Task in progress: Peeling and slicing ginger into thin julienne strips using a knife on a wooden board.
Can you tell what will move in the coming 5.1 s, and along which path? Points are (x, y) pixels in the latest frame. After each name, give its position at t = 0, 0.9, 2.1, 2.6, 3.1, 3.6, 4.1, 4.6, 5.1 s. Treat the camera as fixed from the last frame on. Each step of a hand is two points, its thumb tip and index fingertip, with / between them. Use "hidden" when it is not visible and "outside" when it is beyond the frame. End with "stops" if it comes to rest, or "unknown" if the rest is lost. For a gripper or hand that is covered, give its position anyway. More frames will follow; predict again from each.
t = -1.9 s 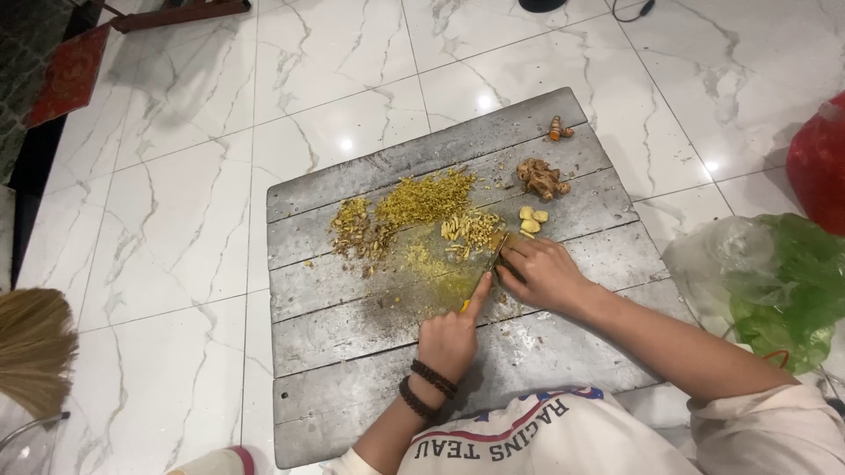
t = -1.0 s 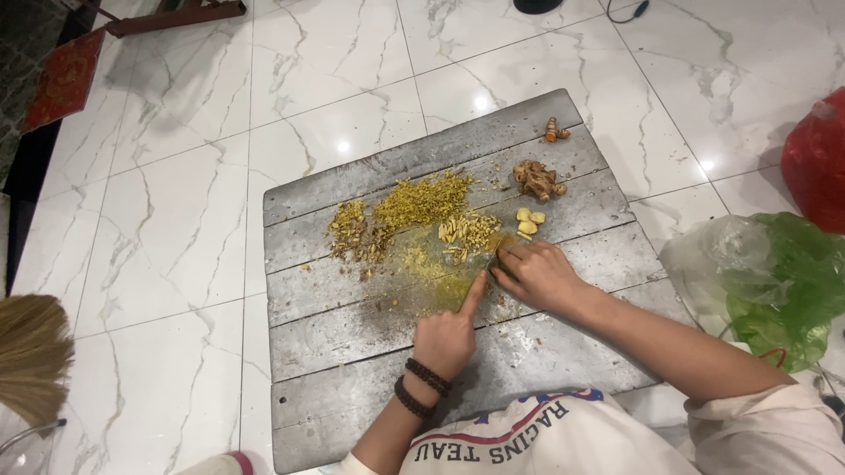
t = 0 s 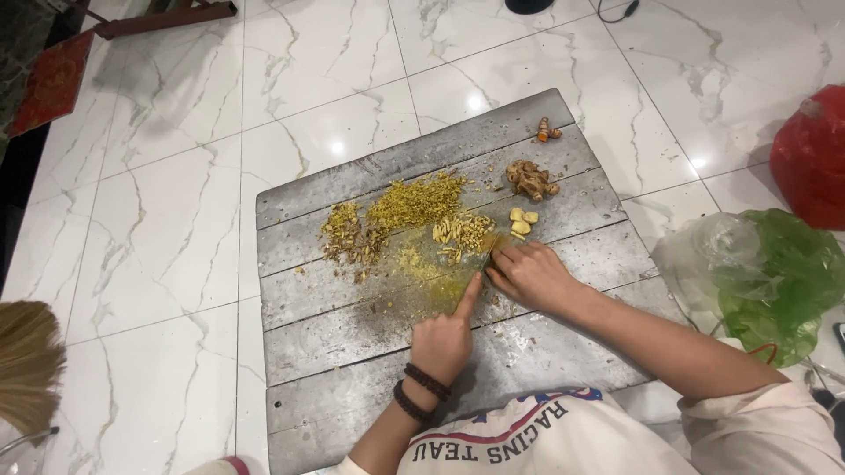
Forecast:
knife with yellow handle: (478, 274) (468, 272) (423, 249) (432, 250) (435, 252) (451, 263) (459, 264) (462, 270) (459, 274)
peeled ginger slice: (518, 236) (518, 236) (518, 236) (518, 236) (500, 242) (483, 248) (479, 251) stops
left hand: (463, 314)/(479, 274) (465, 305)/(465, 269) (423, 288)/(417, 260) (425, 292)/(421, 268) (427, 293)/(421, 260) (448, 298)/(456, 263) (447, 304)/(456, 266) (447, 308)/(461, 274) (448, 309)/(462, 275)
right hand: (494, 269)/(497, 257) (499, 264)/(496, 256) (452, 258)/(452, 251) (462, 261)/(445, 255) (485, 253)/(461, 246) (488, 259)/(476, 253) (490, 260)/(486, 258) (491, 272)/(489, 271) (494, 272)/(488, 271)

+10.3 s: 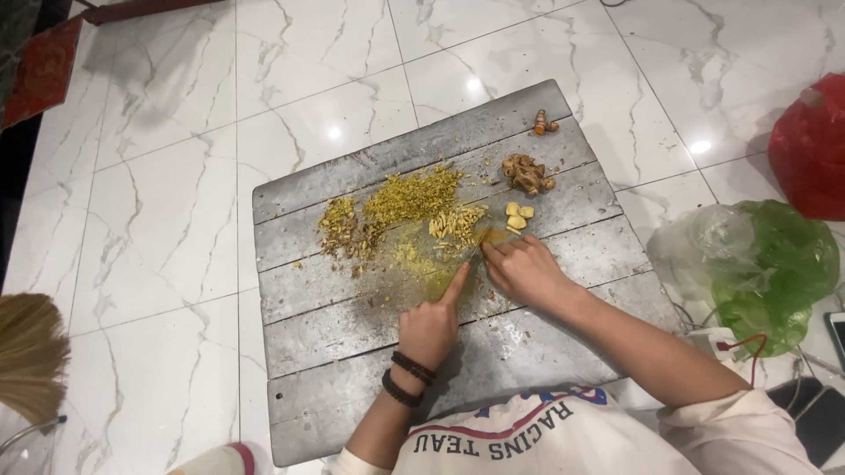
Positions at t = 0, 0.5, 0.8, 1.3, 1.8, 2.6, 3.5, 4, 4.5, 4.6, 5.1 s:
knife with yellow handle: (467, 263) (450, 261) (403, 252) (404, 252) (449, 258) (457, 265) (457, 261) (477, 257) (489, 228) (480, 224) (461, 224)
left hand: (454, 307)/(469, 267) (443, 297)/(444, 260) (413, 285)/(391, 253) (411, 285)/(403, 256) (446, 292)/(446, 261) (450, 297)/(458, 262) (447, 299)/(454, 262) (465, 296)/(467, 259) (495, 266)/(484, 271) (489, 260)/(476, 271) (478, 262)/(478, 263)
right hand: (491, 262)/(487, 248) (479, 255)/(479, 252) (443, 234)/(440, 225) (443, 229)/(443, 223) (496, 262)/(494, 256) (502, 248)/(498, 243) (496, 249)/(495, 248) (500, 249)/(498, 250) (495, 253)/(495, 254) (494, 253)/(491, 253) (488, 258)/(483, 256)

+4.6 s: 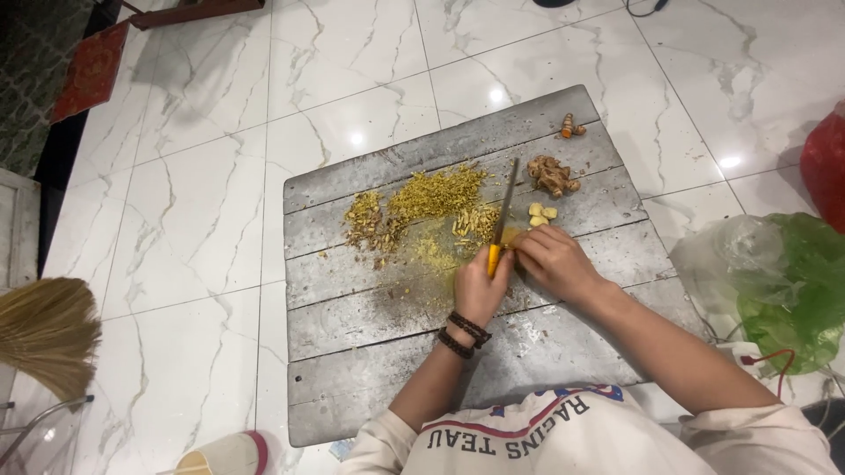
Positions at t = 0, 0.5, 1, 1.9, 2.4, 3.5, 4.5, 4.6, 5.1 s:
knife with yellow handle: (503, 219) (484, 217) (480, 216) (485, 266) (490, 264) (493, 264) (497, 263) stops
left hand: (510, 255)/(496, 266) (499, 257)/(499, 258) (493, 251)/(495, 253) (489, 307)/(490, 267) (484, 307)/(492, 265) (481, 307)/(493, 266) (483, 306)/(498, 268) (484, 308)/(501, 266) (483, 301)/(496, 260)
right hand: (515, 249)/(512, 248) (510, 253)/(505, 251) (524, 235)/(518, 227) (507, 250)/(508, 247) (510, 251)/(504, 243) (512, 259)/(505, 250) (515, 259)/(508, 248) (516, 258)/(508, 247) (507, 261)/(510, 240)

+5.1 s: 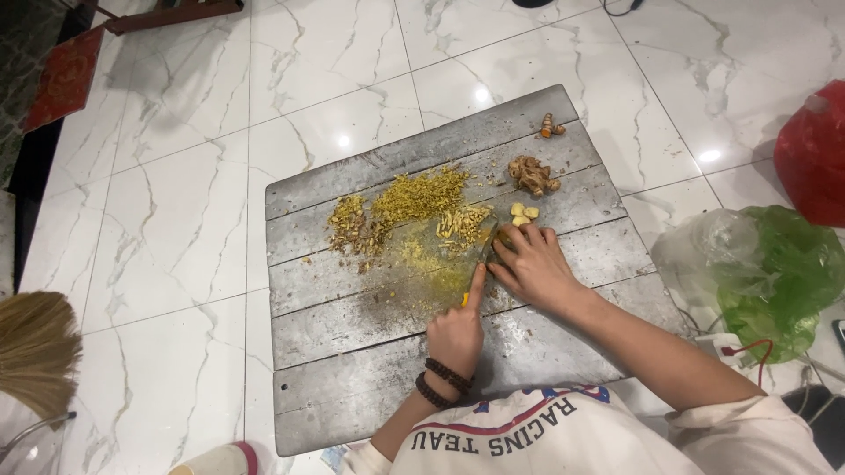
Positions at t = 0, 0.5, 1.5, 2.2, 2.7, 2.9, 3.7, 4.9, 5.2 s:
right hand: (493, 266)/(497, 245) (489, 273)/(494, 244) (490, 273)/(492, 245) (490, 271)/(493, 244) (492, 270)/(493, 245) (492, 270)/(493, 245) (492, 269)/(495, 246) (517, 245)/(521, 238) (515, 246)/(519, 242)

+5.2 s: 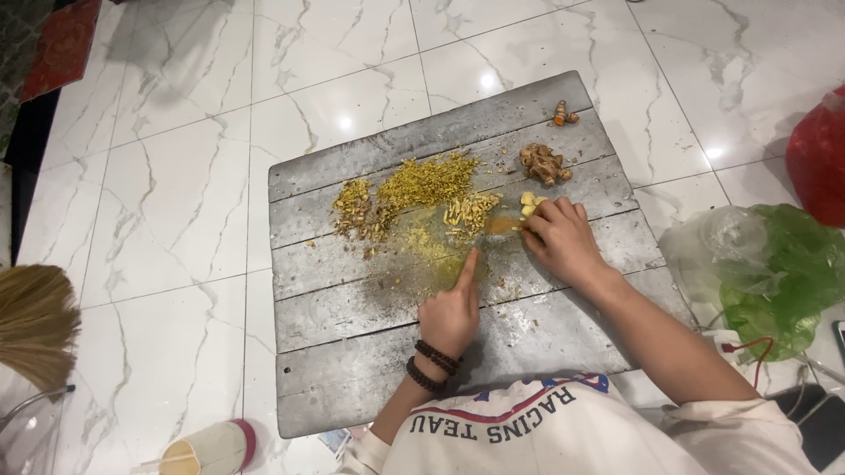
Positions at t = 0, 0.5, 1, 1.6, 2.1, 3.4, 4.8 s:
knife with yellow handle: (474, 249) (481, 254) (484, 255) (479, 254) (489, 255) stops
left hand: (475, 281)/(474, 247) (478, 290)/(483, 253) (481, 288)/(482, 255) (477, 293)/(479, 255) (476, 293)/(486, 255) (477, 292)/(486, 256) (481, 297)/(490, 258)
right hand: (523, 236)/(528, 232) (503, 234)/(503, 231) (508, 245)/(507, 239) stops

